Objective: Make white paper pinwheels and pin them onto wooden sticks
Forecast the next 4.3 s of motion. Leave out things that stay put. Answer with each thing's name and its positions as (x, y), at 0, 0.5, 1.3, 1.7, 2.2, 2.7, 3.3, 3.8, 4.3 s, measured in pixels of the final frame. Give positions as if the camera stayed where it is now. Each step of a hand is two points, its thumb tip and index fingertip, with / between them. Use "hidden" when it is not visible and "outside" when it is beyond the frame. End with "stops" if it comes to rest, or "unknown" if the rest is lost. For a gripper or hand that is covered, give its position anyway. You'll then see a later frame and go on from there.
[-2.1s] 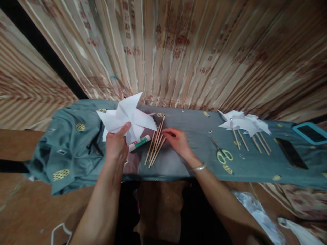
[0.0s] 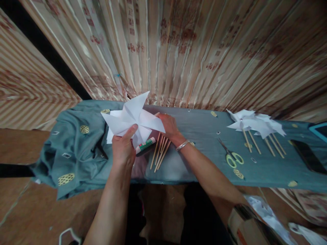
white paper pinwheel: (136, 122) (164, 130) (193, 134) (192, 132) (188, 131) stops
small metal thumbtack: hidden hidden hidden (200, 152) (200, 152) (199, 152) (202, 146) (208, 143) (207, 145)
left hand: (138, 125)/(132, 119) (167, 132)/(162, 129) (196, 135)/(190, 132) (194, 133)/(189, 131) (190, 132)/(185, 130) stops
right hand: (156, 122)/(155, 122) (200, 154)/(198, 155) (202, 155)/(196, 155) (212, 153)/(206, 152) (203, 153)/(200, 154) (200, 152)/(199, 151) (202, 147)/(201, 147) (209, 144)/(207, 145) (209, 146)/(205, 146)

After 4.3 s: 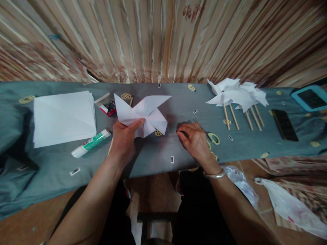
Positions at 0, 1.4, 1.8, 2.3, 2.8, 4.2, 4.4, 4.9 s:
white paper pinwheel: (145, 118) (168, 129) (169, 129) (169, 130) (171, 131) (169, 132) (169, 133) (160, 128)
small metal thumbtack: (177, 131) (170, 132) (171, 132) (172, 133) (173, 133) (172, 133) (172, 134) (189, 137)
left hand: (147, 119)/(143, 116) (171, 133)/(167, 129) (173, 133)/(168, 129) (172, 135)/(169, 131) (173, 136)/(170, 131) (172, 135)/(168, 130) (172, 135)/(168, 130) (163, 130)/(158, 124)
right hand: (180, 132)/(176, 132) (174, 134)/(172, 133) (175, 134)/(173, 133) (175, 136)/(174, 134) (175, 136)/(175, 135) (173, 136)/(173, 135) (173, 136)/(173, 136) (190, 139)/(189, 139)

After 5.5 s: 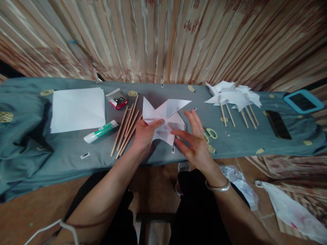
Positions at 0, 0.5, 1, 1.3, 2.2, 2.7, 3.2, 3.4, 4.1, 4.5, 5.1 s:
white paper pinwheel: (165, 120) (169, 121) (169, 121) (170, 121) (159, 114) (153, 114) (154, 115) (155, 115) (159, 118) (162, 119) (164, 119)
small metal thumbtack: (172, 133) (173, 127) (172, 126) (172, 126) (181, 132) (185, 134) (179, 137) (179, 137) (178, 130) (166, 125) (167, 121)
left hand: (167, 121)/(162, 117) (170, 123)/(166, 120) (171, 124)/(166, 119) (172, 125)/(167, 121) (160, 116)/(154, 113) (155, 115)/(148, 112) (155, 116)/(149, 113) (157, 116)/(150, 113) (160, 121)/(156, 118) (164, 121)/(159, 118) (168, 122)/(164, 118)
right hand: (177, 139)/(170, 135) (174, 130)/(173, 131) (174, 128)/(174, 131) (174, 127)/(174, 131) (196, 122)/(193, 123) (187, 136)/(183, 134) (181, 138)/(180, 139) (181, 138)/(181, 137) (179, 132)/(177, 133) (168, 128)/(165, 127) (170, 125)/(168, 125)

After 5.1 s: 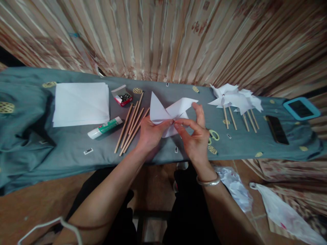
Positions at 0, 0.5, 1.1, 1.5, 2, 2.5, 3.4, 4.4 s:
left hand: (175, 121)/(171, 118) (174, 122)/(171, 118) (175, 122)/(171, 118) (174, 122)/(171, 119) (175, 124)/(172, 116) (173, 125)/(171, 116) (172, 123)/(166, 115) (171, 125)/(165, 121)
right hand: (176, 125)/(175, 124) (176, 125)/(176, 123) (176, 125)/(177, 123) (175, 125)/(175, 124) (176, 125)/(176, 126) (175, 126)/(175, 126) (173, 124)/(180, 113) (172, 126)/(178, 114)

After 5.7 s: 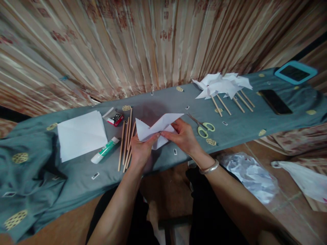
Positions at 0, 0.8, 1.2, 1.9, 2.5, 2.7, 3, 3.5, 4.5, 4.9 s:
white paper pinwheel: (158, 131) (158, 132) (158, 132) (158, 132) (158, 133) (158, 133) (158, 132) (157, 132) (151, 134) (150, 135)
small metal thumbtack: (160, 133) (159, 134) (159, 134) (159, 134) (159, 135) (158, 134) (159, 133) (158, 134) (152, 136) (151, 136)
left hand: (160, 133)/(154, 131) (160, 134)/(154, 131) (159, 134)/(154, 132) (159, 135)/(154, 132) (159, 135)/(154, 133) (159, 135)/(154, 132) (159, 135)/(154, 131) (158, 136)/(153, 133) (153, 137)/(147, 133) (152, 138)/(146, 135)
right hand: (160, 134)/(163, 122) (159, 134)/(163, 123) (159, 134)/(163, 124) (159, 135)/(163, 126) (159, 135)/(163, 129) (159, 135)/(162, 127) (159, 134)/(162, 125) (158, 135)/(161, 125) (153, 136)/(156, 128) (152, 138)/(154, 129)

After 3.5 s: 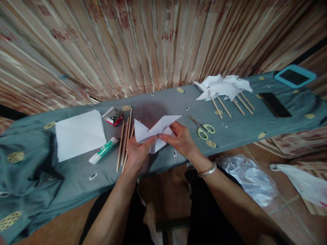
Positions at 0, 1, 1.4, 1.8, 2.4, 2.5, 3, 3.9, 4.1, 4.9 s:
white paper pinwheel: (156, 133) (150, 135) (149, 136) (150, 137) (153, 137) (153, 137) (153, 137) (154, 138) (155, 139) (157, 143)
small metal thumbtack: (157, 135) (151, 137) (151, 137) (152, 139) (154, 139) (154, 139) (154, 139) (155, 140) (156, 140) (158, 145)
left hand: (158, 137)/(153, 134) (152, 138)/(147, 134) (152, 139)/(146, 135) (151, 140)/(147, 137) (153, 140)/(149, 138) (153, 140)/(148, 138) (153, 139)/(148, 138) (155, 141)/(150, 138) (156, 141)/(152, 138) (159, 145)/(155, 141)
right hand: (158, 136)/(161, 126) (152, 137)/(155, 129) (152, 139)/(154, 130) (152, 140)/(154, 132) (155, 141)/(157, 130) (155, 140)/(158, 130) (155, 139)/(158, 131) (156, 139)/(159, 130) (157, 139)/(160, 132) (160, 144)/(162, 133)

